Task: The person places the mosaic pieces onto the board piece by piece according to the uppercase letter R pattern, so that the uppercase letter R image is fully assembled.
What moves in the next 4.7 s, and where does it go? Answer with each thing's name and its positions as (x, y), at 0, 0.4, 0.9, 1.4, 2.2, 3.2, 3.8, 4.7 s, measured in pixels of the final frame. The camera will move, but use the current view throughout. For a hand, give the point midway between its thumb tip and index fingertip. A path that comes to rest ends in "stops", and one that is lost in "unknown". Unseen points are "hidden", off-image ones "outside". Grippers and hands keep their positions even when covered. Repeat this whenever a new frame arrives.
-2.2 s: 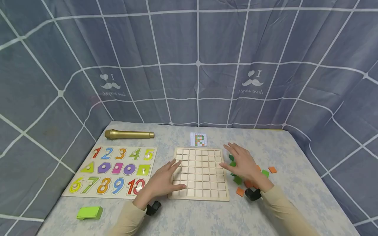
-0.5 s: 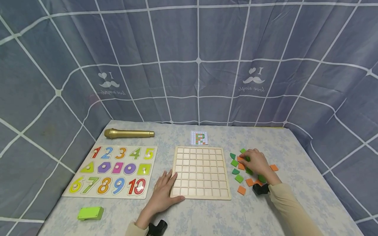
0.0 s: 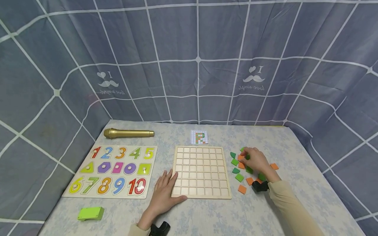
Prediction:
orange square mosaic tile: (241, 158) (242, 158) (222, 152) (199, 153) (193, 154) stops
right hand: (239, 159) (239, 159) (220, 154) (198, 154) (191, 155) (191, 155) (213, 142) (240, 144)

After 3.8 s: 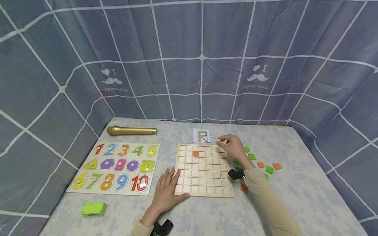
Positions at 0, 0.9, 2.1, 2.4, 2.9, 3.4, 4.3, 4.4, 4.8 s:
green square mosaic tile: (247, 149) (247, 149) (243, 147) (225, 148) (202, 155) (194, 158) stops
right hand: (216, 141) (243, 143) (241, 149) (224, 150) (201, 155) (193, 158) stops

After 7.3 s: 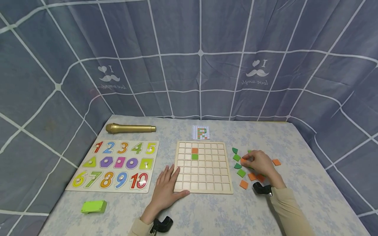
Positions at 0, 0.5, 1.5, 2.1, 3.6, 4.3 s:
orange square mosaic tile: (243, 161) (244, 161) (196, 161) stops
right hand: (240, 162) (241, 163) (193, 162) (193, 163) (223, 151) (234, 155)

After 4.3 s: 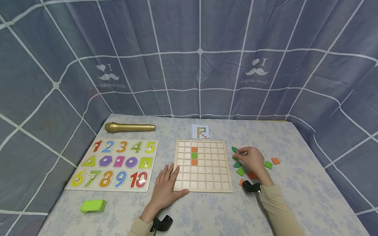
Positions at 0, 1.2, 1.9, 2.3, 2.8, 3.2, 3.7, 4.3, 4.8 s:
green square mosaic tile: (236, 157) (234, 155) (200, 165) (193, 167) stops
right hand: (234, 154) (231, 156) (199, 166) (192, 168) (192, 169) (193, 170) (193, 170) (211, 154) (246, 145)

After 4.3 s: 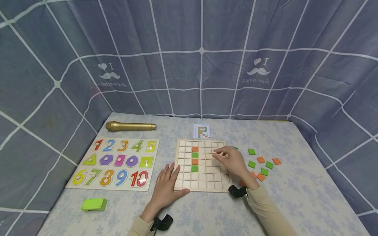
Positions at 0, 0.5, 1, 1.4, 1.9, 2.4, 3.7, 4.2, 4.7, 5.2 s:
orange square mosaic tile: (276, 161) (276, 161) (276, 161) (276, 160) (276, 160) (278, 159) (202, 171) (195, 175) stops
right hand: (212, 154) (247, 145) (268, 149) (272, 156) (275, 159) (275, 160) (200, 173) (192, 177) stops

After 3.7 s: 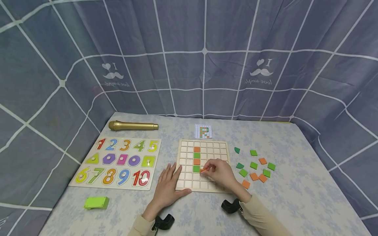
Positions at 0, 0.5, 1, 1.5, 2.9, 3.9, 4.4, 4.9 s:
orange square mosaic tile: (204, 171) (196, 175) stops
green square mosaic tile: (253, 153) (253, 153) (253, 153) (253, 153) (253, 153) (253, 152) (251, 151) (240, 153)
right hand: (201, 173) (194, 177) (195, 177) (195, 177) (249, 149) (252, 152) (250, 152) (238, 154)

